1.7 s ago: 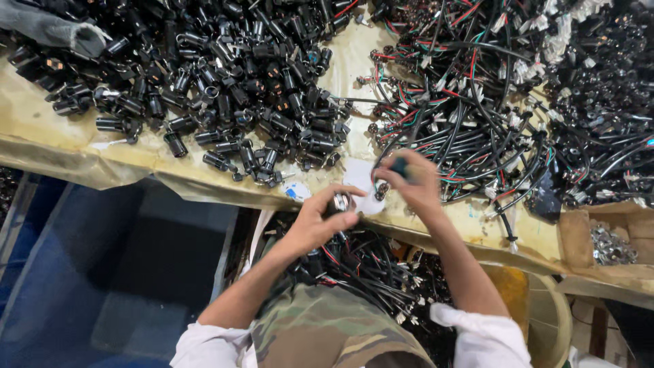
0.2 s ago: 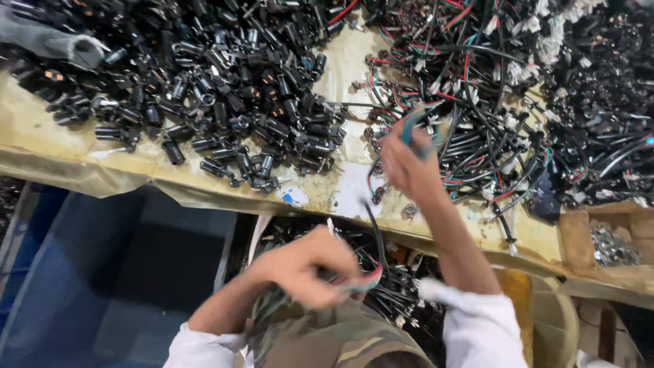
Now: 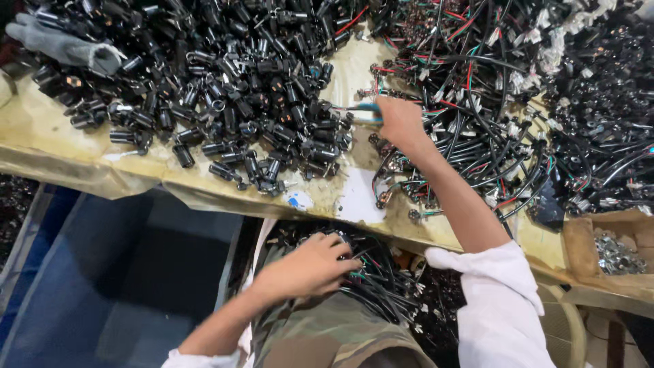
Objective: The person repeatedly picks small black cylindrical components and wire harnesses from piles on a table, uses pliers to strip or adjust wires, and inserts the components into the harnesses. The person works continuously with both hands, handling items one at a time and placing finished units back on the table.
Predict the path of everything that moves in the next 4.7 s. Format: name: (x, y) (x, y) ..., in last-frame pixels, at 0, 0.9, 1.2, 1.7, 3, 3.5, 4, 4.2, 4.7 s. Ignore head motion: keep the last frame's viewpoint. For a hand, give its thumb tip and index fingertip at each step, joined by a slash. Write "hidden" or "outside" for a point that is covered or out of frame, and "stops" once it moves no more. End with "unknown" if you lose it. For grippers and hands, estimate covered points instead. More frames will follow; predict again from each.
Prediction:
blue-handled pliers: (368, 112) (409, 184) (419, 187) (419, 177) (410, 219) (399, 254) (452, 257) (450, 267) (405, 195)
black cylindrical key switch: hidden hidden (348, 163) (346, 164) (343, 223) (362, 263) (378, 292) (378, 277) hidden
black wire harness: hidden hidden hidden hidden (404, 184) (384, 281) (378, 221) (384, 219) (363, 274)
left hand: (336, 293)/(353, 267) (352, 170)/(367, 141) (341, 178)/(353, 157) (335, 170)/(349, 157) (368, 235)/(352, 211) (370, 278)/(367, 264) (386, 306)/(376, 289) (385, 300)/(372, 282) (329, 250)/(343, 229)
right hand: (382, 117)/(381, 103) (418, 193)/(414, 172) (401, 187)/(414, 167) (398, 177)/(404, 168) (381, 220)/(393, 213) (377, 260)/(377, 248) (480, 280)/(433, 280) (463, 284)/(428, 277) (388, 202)/(389, 187)

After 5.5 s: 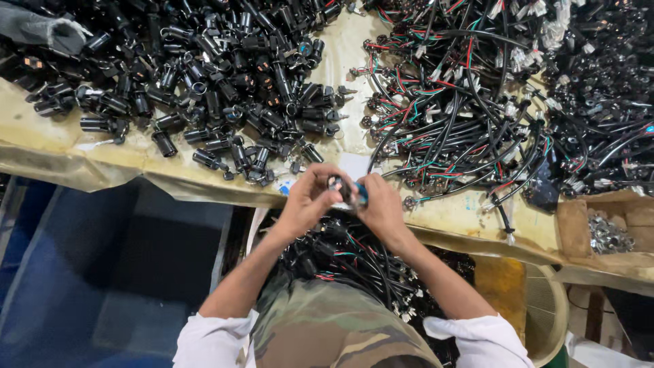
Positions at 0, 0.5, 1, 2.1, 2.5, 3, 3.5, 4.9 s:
blue-handled pliers: (359, 194) (396, 241) (449, 254) (354, 195) (355, 197) (381, 239) (452, 253) (351, 179)
black cylindrical key switch: (338, 187) (356, 243) (375, 280) hidden hidden hidden hidden hidden
black wire harness: hidden (383, 271) (377, 209) hidden hidden hidden hidden hidden
black cylindrical key switch: hidden hidden hidden (322, 149) (329, 201) (348, 246) (373, 276) hidden
black wire harness: hidden hidden hidden hidden hidden (354, 180) (392, 209) hidden
left hand: (342, 199)/(340, 175) (366, 264)/(362, 250) (382, 293)/(371, 276) (327, 161)/(328, 142) (357, 212)/(332, 186) (361, 262)/(354, 246) (381, 285)/(378, 268) (314, 139)/(314, 120)
right hand: (353, 197)/(359, 183) (389, 253)/(386, 238) (481, 281)/(432, 273) (353, 202)/(351, 187) (354, 203)/(357, 190) (368, 250)/(372, 233) (489, 275)/(433, 263) (355, 191)/(352, 173)

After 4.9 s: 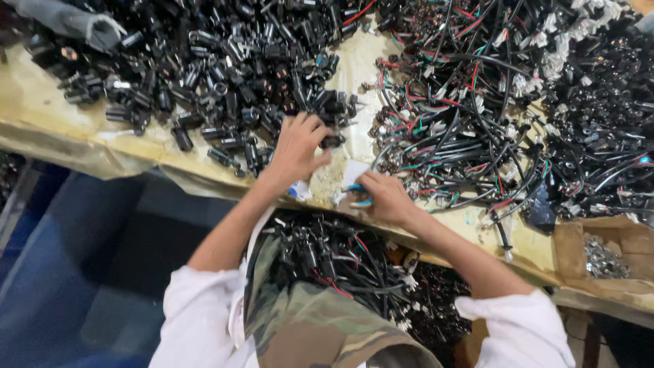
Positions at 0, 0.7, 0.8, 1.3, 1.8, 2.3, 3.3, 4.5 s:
blue-handled pliers: (358, 195) (367, 202) (380, 203) (368, 213) (441, 236) (384, 232) (405, 181) (356, 205)
black cylindrical key switch: (328, 141) (338, 193) (334, 193) (336, 196) (353, 210) (346, 234) (340, 252) hidden
black wire harness: hidden hidden hidden (367, 178) (366, 246) (345, 192) (366, 264) hidden
left hand: (326, 154)/(327, 137) (336, 179)/(345, 192) (335, 177)/(342, 188) (327, 181)/(334, 187) (368, 228)/(373, 206) (368, 254)/(365, 242) (338, 262)/(354, 246) (354, 211)/(337, 192)
right hand: (361, 207)/(359, 190) (362, 211)/(366, 196) (369, 205)/(374, 196) (346, 216)/(356, 210) (398, 230)/(404, 227) (358, 229)/(374, 221) (414, 176)/(404, 163) (362, 218)/(366, 197)

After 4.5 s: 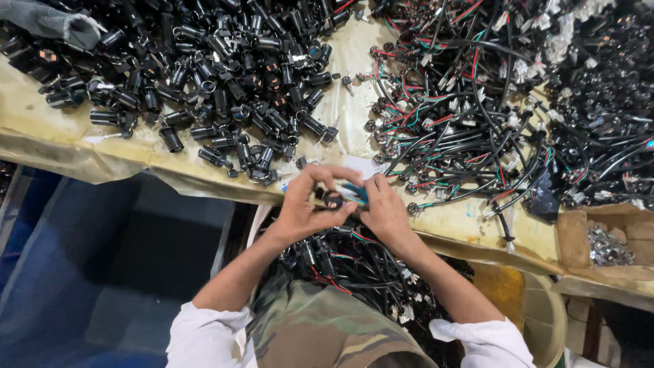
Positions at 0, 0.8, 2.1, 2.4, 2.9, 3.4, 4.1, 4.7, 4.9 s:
blue-handled pliers: (356, 194) (383, 252) (450, 180) (367, 193) (376, 197) (388, 233) (456, 257) (379, 158) (387, 175)
black cylindrical key switch: (331, 199) (355, 255) (338, 240) hidden hidden hidden hidden hidden hidden
black wire harness: hidden (359, 191) (375, 234) hidden hidden hidden hidden hidden hidden
black cylindrical key switch: (314, 126) (314, 126) (314, 126) (317, 123) (345, 176) (359, 233) (377, 267) hidden hidden
black wire harness: hidden hidden hidden hidden hidden (390, 182) (414, 212) hidden hidden
left hand: (352, 203)/(334, 183) (369, 273)/(369, 257) (330, 243)/(351, 223) (313, 128)/(316, 117) (345, 186)/(349, 166) (367, 250)/(372, 235) (393, 280)/(380, 265) (338, 139)/(357, 126) (331, 81)/(329, 76)
right hand: (361, 207)/(365, 186) (369, 260)/(372, 245) (406, 183)/(410, 182) (361, 203)/(370, 183) (364, 199)/(381, 190) (371, 244)/(381, 224) (458, 257)/(423, 266) (389, 167)/(381, 151) (383, 183)/(386, 170)

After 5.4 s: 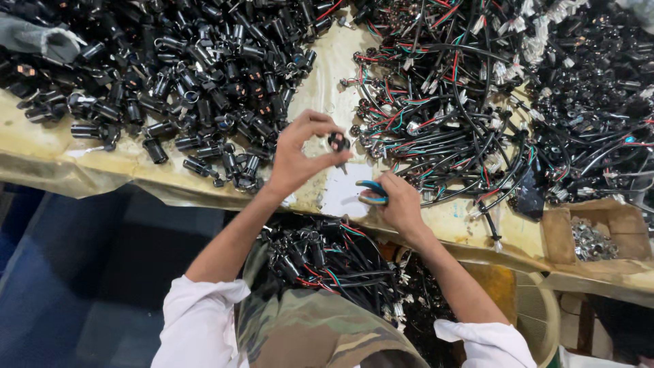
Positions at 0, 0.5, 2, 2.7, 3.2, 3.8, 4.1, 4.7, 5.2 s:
blue-handled pliers: (373, 192) (413, 212) (391, 156) (334, 190) (356, 188) (374, 210) (446, 221) (408, 238) (406, 237)
black cylindrical key switch: (337, 142) (340, 216) (330, 260) hidden hidden hidden hidden hidden hidden
black wire harness: hidden (390, 194) (359, 250) hidden hidden hidden hidden hidden hidden
black cylindrical key switch: hidden (308, 131) (308, 131) (309, 167) (317, 200) (336, 222) (359, 242) (330, 215) (324, 214)
black wire harness: hidden hidden hidden hidden (374, 162) (352, 180) (367, 191) (363, 191) (369, 192)
left hand: (346, 156)/(338, 135) (359, 232)/(354, 216) (317, 282)/(344, 256) (328, 173)/(307, 154) (336, 212)/(337, 199) (353, 240)/(351, 223) (366, 250)/(358, 235) (352, 217)/(350, 206) (344, 209)/(348, 199)
right hand: (365, 197)/(375, 188) (391, 223)/(400, 212) (393, 161)/(388, 147) (342, 202)/(339, 185) (350, 184)/(361, 181) (342, 229)/(356, 214) (471, 241)/(418, 234) (366, 224)/(391, 215) (377, 211)/(392, 213)

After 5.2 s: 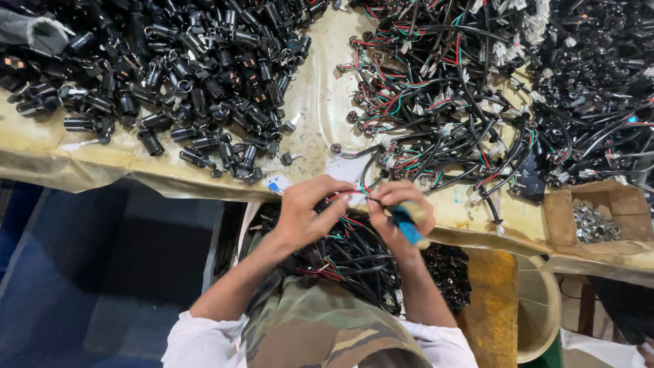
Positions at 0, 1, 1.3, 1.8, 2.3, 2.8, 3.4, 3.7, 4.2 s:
blue-handled pliers: (407, 224) (343, 185) (350, 188) (402, 204) (375, 229) (382, 227) (459, 233) (457, 237) (351, 159)
black cylindrical key switch: hidden (282, 130) (303, 140) (330, 175) (315, 183) (338, 227) (359, 259) (365, 260) (317, 232)
black wire harness: hidden hidden hidden (389, 162) (370, 175) (370, 177) (361, 201) (370, 204) (356, 241)
left hand: (343, 197)/(347, 186) (278, 145)/(275, 124) (308, 153)/(301, 127) (328, 176)/(342, 163) (311, 165)/(320, 184) (352, 241)/(359, 220) (372, 269)/(368, 252) (376, 276)/(369, 256) (310, 290)/(339, 269)
right hand: (377, 198)/(392, 200) (348, 190)/(344, 175) (341, 189)/(353, 178) (368, 201)/(381, 195) (344, 229)/(355, 220) (363, 233)/(372, 218) (508, 261)/(438, 252) (488, 253)/(430, 256) (346, 169)/(353, 153)

